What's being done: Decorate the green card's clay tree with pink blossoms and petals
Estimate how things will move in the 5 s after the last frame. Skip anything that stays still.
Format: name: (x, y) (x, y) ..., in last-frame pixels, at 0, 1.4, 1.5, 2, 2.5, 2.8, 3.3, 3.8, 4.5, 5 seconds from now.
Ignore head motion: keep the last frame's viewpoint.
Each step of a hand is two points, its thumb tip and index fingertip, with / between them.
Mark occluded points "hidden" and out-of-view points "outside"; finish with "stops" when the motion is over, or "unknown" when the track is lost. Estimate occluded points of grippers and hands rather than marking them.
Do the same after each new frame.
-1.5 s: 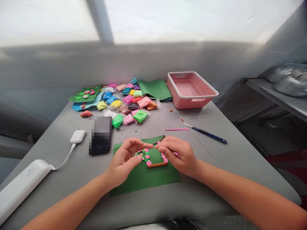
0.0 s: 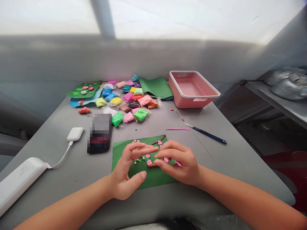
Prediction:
pink plastic sculpting tool: (178, 164) (179, 160) (179, 158) (176, 158) (175, 158) (178, 155) (181, 158) (183, 137) (173, 143) (175, 148)
left hand: (143, 172)/(147, 148) (144, 180)/(147, 149) (144, 181)/(149, 152) (142, 185)/(146, 151) (145, 188)/(151, 154) (121, 132)/(107, 113) (116, 124)/(106, 114) (121, 126)/(106, 108) (136, 160)/(145, 144) (138, 156)/(147, 145)
right hand: (157, 159)/(154, 160) (156, 157)/(154, 156) (156, 159)/(154, 155) (152, 169)/(154, 157) (152, 162)/(155, 157) (158, 158)/(156, 150) (163, 158)/(159, 152) (194, 120)/(170, 128) (165, 147)/(165, 146) (165, 150)/(163, 151)

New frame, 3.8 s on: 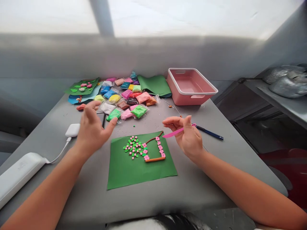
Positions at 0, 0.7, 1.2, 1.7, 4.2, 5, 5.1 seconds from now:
pink plastic sculpting tool: (178, 132) (168, 137) (170, 142) (170, 142) (191, 131) (167, 138) (166, 138)
left hand: (118, 121)/(103, 104) (133, 153)/(142, 139) (134, 149)/(143, 139) (134, 149)/(142, 140) (131, 149)/(139, 137) (136, 153)/(143, 141) (136, 153)/(143, 141)
right hand: (189, 114)/(166, 123) (161, 140)/(160, 140) (161, 144)/(158, 144) (161, 144)/(158, 145) (172, 139)/(169, 136) (162, 142)/(162, 140) (162, 142)/(161, 140)

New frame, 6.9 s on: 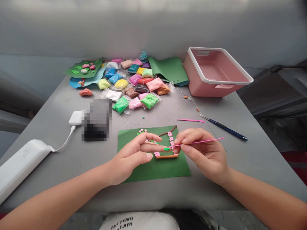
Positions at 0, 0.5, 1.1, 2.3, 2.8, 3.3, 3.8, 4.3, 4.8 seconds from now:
pink plastic sculpting tool: (196, 142) (202, 154) (199, 161) (201, 165) (202, 163) (196, 169) (206, 154) (205, 142) (195, 152)
small green clay leaf: (166, 149) (166, 143) (167, 142) (167, 149) (168, 147) (168, 144) (167, 153) (172, 163) (172, 167)
left hand: (151, 155)/(160, 142) (146, 150)/(159, 140) (147, 152)/(160, 141) (149, 153)/(160, 140) (149, 154)/(160, 142) (151, 154)/(158, 139) (149, 159)/(161, 144) (144, 173)/(159, 148) (143, 172)/(160, 150)
right hand: (183, 145)/(184, 148) (185, 149)/(187, 154) (183, 152)/(180, 161) (188, 158)/(184, 166) (188, 157)/(185, 164) (183, 159)/(182, 173) (187, 150)/(190, 151) (191, 149)/(192, 148) (188, 159)/(184, 157)

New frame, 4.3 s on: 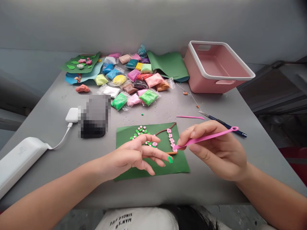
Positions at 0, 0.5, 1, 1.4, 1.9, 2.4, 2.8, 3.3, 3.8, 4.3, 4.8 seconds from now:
pink plastic sculpting tool: (205, 138) (194, 148) (193, 152) (196, 125) (192, 144) (188, 142) stops
small green clay leaf: (170, 159) (171, 163) (172, 165) (170, 132) (169, 135) stops
left hand: (142, 169)/(158, 144) (141, 169)/(158, 147) (142, 170)/(158, 149) (145, 149)/(152, 139) (154, 152)/(166, 140) (158, 153)/(167, 139) (157, 154)/(167, 139) (158, 154)/(167, 140) (159, 153)/(166, 139) stops
right hand: (190, 145)/(191, 144) (187, 155)/(183, 153) (186, 158)/(181, 158) (184, 133)/(185, 130) (181, 140)/(179, 143) (179, 139)/(177, 142) stops

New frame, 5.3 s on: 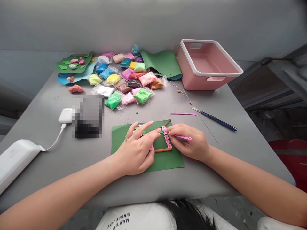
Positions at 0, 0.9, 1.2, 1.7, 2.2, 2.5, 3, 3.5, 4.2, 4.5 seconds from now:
pink plastic sculpting tool: (178, 136) (194, 115) (177, 122) (183, 117) (182, 116) (185, 118) (184, 120) (183, 120) (185, 123) (186, 123)
left hand: (150, 148)/(160, 136) (144, 112)/(145, 109) (155, 122)/(146, 111) (147, 109)/(142, 111) (144, 119)/(143, 117) (140, 117)/(139, 114) (139, 116)/(137, 113) (134, 114)/(132, 112) (136, 115)/(135, 115) (136, 116)/(135, 115)
right hand: (171, 135)/(169, 138) (186, 112)/(173, 113) (152, 124)/(149, 122) (165, 111)/(162, 119) (163, 115)/(164, 119) (163, 115)/(168, 120) (165, 116)/(168, 123) (167, 116)/(167, 122) (165, 119)/(167, 126) (166, 119)/(166, 124)

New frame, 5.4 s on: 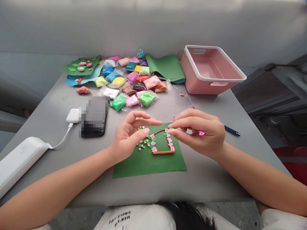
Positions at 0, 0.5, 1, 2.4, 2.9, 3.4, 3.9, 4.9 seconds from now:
pink plastic sculpting tool: (194, 131) (188, 134) (185, 130) (188, 119) (187, 120) (187, 115) (187, 115) (186, 117)
small green clay piece: (171, 128) (166, 130) (161, 131) (159, 124) (159, 124) (159, 124) (161, 128) (162, 130)
left hand: (149, 130)/(150, 121) (153, 152)/(160, 129) (146, 132)/(152, 121) (145, 126)/(153, 112) (143, 126)/(155, 114) (138, 120)/(156, 116) (151, 128)/(157, 121) (147, 127)/(158, 123)
right hand: (167, 129)/(170, 132) (163, 138)/(162, 134) (165, 144)/(165, 127) (174, 124)/(179, 124) (173, 125)/(177, 125) (178, 120)/(185, 117) (178, 118)/(186, 115) (176, 121)/(184, 119)

